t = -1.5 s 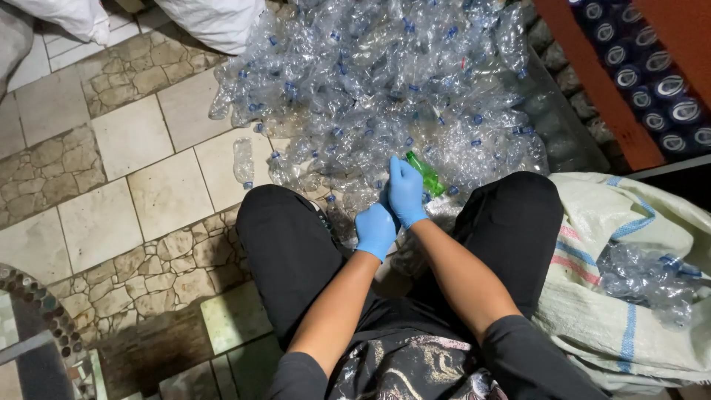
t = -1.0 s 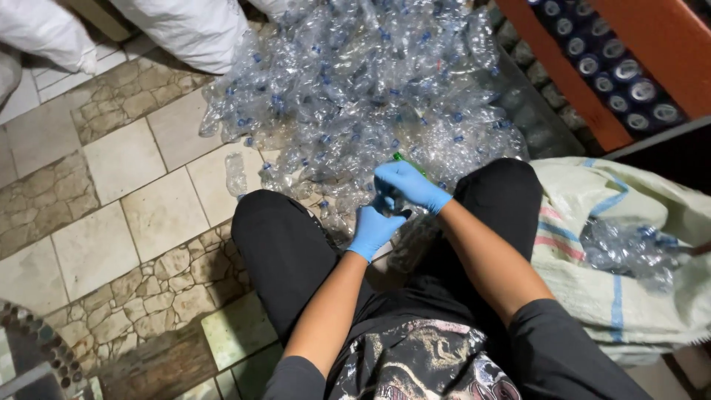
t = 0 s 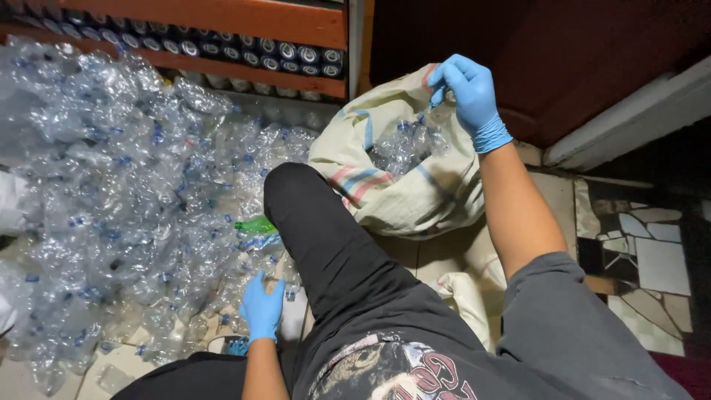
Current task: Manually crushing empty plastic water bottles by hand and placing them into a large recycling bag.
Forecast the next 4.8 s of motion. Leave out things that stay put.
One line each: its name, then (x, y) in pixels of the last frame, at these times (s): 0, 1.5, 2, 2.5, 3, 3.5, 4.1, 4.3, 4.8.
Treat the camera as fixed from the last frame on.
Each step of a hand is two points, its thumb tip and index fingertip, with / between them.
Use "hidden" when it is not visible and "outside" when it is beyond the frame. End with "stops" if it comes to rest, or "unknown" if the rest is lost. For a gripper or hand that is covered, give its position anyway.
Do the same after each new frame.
clear plastic bottle: hidden hidden hidden (197, 261) (199, 293) (236, 301) (225, 296) (227, 300) (250, 322)
left hand: (282, 283)/(260, 273) (176, 282)/(153, 281) (183, 275)/(166, 276) (181, 262)/(180, 273) (197, 292)/(207, 279) (230, 308)/(253, 299) (235, 297)/(240, 297) (243, 289)/(251, 285) (238, 316)/(269, 326)
right hand: (443, 69)/(433, 81) (219, 240)/(225, 219) (256, 257)/(268, 238) (204, 264)/(205, 236) (201, 267)/(184, 247) (223, 273)/(205, 292) (201, 286)/(203, 284) (201, 288)/(201, 292) (227, 261)/(217, 284)

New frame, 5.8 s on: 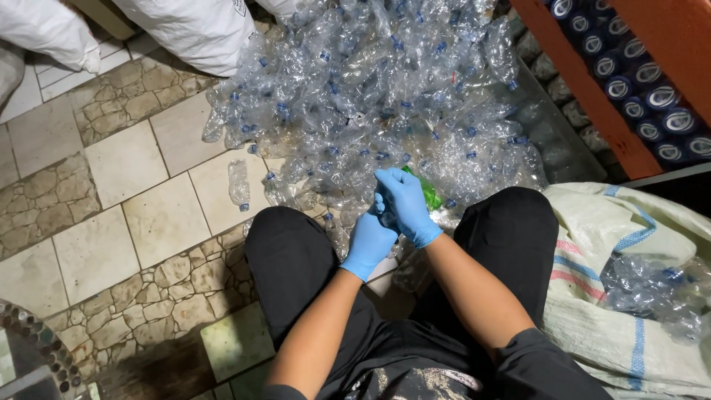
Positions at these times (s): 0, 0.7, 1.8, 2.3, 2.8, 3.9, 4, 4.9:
clear plastic bottle: (386, 211) (407, 248) (407, 230) (401, 224) (387, 217) (463, 182) (500, 182) outside
left hand: (401, 231)/(399, 234) (404, 251)/(416, 271) (422, 252)/(416, 249) (409, 244)/(409, 228) (405, 238)/(411, 230) (404, 207)/(412, 201) (403, 210)/(414, 207) (383, 214)/(389, 217)
right hand: (377, 172)/(383, 185) (431, 178)/(378, 177) (417, 171)/(397, 199) (396, 169)/(402, 192) (381, 175)/(382, 199) (511, 114)/(478, 140) (603, 122)/(552, 136) outside

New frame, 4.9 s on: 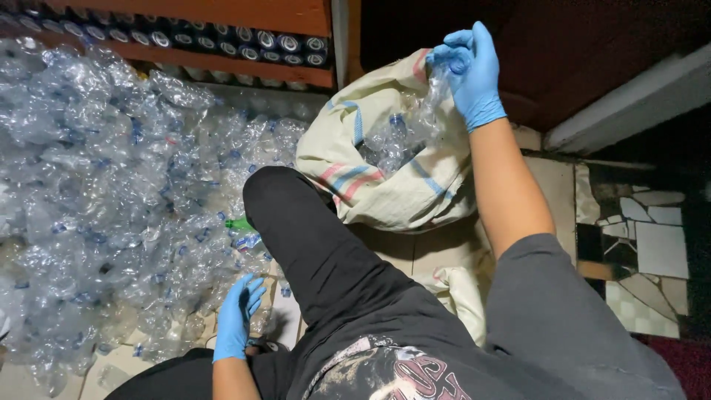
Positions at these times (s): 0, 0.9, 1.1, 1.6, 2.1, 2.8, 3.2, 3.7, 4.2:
green plastic bottle: (239, 224) (239, 224) (239, 224) (239, 224) (239, 224) (245, 229) (261, 230) (245, 229) (144, 257)
left hand: (239, 283)/(252, 276) (175, 263)/(169, 251) (156, 267)/(148, 262) (166, 253)/(136, 256) (173, 251)/(148, 253) (176, 254)/(152, 253) (176, 253)/(154, 252) (176, 252)/(163, 253) (195, 256)/(178, 258)
right hand: (480, 27)/(454, 40) (299, 49)/(290, 50) (221, 138)/(213, 132) (288, 241)/(275, 224) (283, 242)/(285, 239) (284, 231)/(290, 220) (299, 229)/(302, 210) (284, 223)/(289, 220) (196, 227)/(198, 228)

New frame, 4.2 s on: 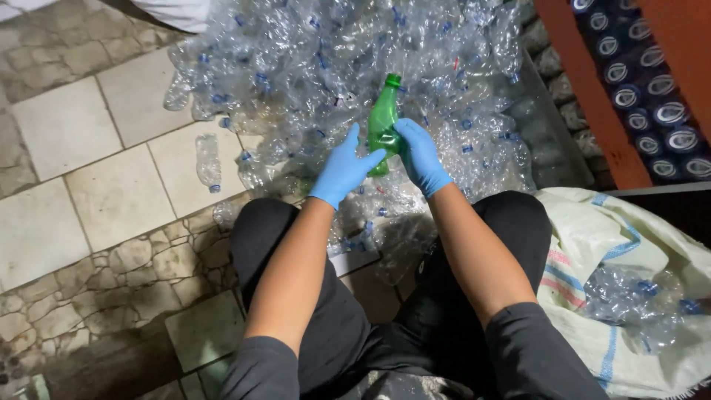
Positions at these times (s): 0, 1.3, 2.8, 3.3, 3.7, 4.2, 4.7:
green plastic bottle: (384, 124) (381, 194) (398, 172) (391, 179) (397, 181) (398, 196) (389, 203)
left hand: (382, 151)/(356, 128) (379, 203)/(382, 199) (391, 216)/(360, 159) (362, 194)/(368, 157) (372, 201)/(373, 166) (382, 220)/(379, 181) (384, 228)/(375, 178)
right hand: (395, 124)/(393, 126) (384, 178)/(378, 145) (402, 146)/(406, 130) (389, 159)/(394, 152) (409, 147)/(415, 151) (397, 153)/(407, 166) (378, 182)/(390, 184)

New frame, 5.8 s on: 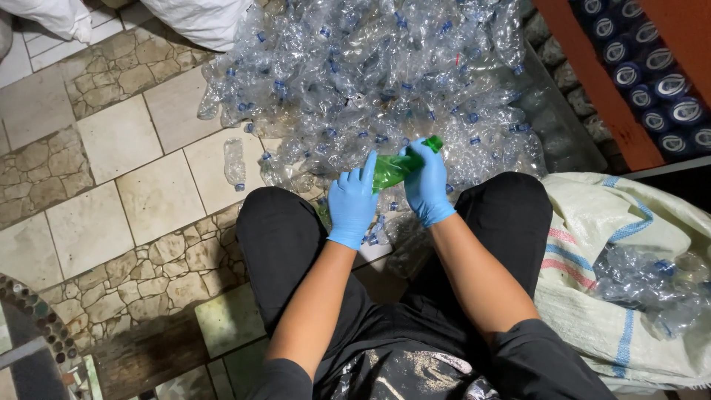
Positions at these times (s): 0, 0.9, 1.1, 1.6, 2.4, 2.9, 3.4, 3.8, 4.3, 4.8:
green plastic bottle: (398, 168) (390, 197) (390, 205) (390, 191) (401, 166) (400, 188) (403, 201) (402, 198) (414, 172) (396, 177)
left hand: (373, 191)/(372, 151) (394, 230)/(393, 205) (395, 237)/(399, 213) (399, 224)/(390, 199) (400, 210)/(380, 156) (395, 209)/(390, 207) (395, 233)/(402, 216) (397, 237)/(399, 214) (386, 189)/(397, 153) (404, 209)/(392, 173)
right hand: (413, 142)/(416, 144) (386, 183)/(391, 186) (384, 192)/(391, 193) (378, 178)/(386, 174) (410, 138)/(414, 137) (400, 155)/(404, 163) (403, 174)/(403, 181) (403, 164)/(404, 174) (437, 140)/(430, 154) (394, 144)/(399, 151)

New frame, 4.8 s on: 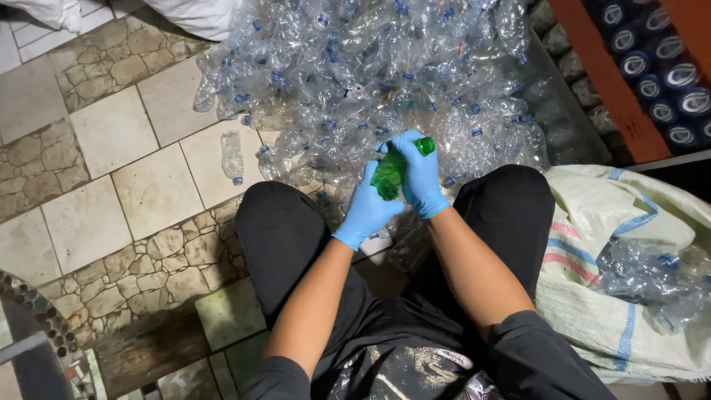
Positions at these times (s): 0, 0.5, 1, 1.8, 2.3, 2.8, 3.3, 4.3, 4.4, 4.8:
green plastic bottle: (394, 171) (393, 189) (389, 208) (395, 197) (400, 172) (389, 184) (385, 191) (404, 181) (441, 172) (696, 233)
left hand: (403, 204)/(390, 168) (398, 229)/(403, 191) (387, 243)/(398, 233) (400, 233)/(400, 199) (383, 175)/(395, 158) (390, 195)/(382, 189) (392, 212)/(390, 203) (402, 211)/(402, 187) (402, 195)/(402, 172) (388, 187)/(395, 177)
right hand: (392, 138)/(398, 145) (378, 167)/(390, 173) (372, 194)/(383, 194) (378, 171)/(390, 182) (397, 136)/(402, 150) (377, 161)/(386, 165) (372, 171)/(378, 173) (390, 148)/(402, 164) (437, 134)/(445, 149) outside

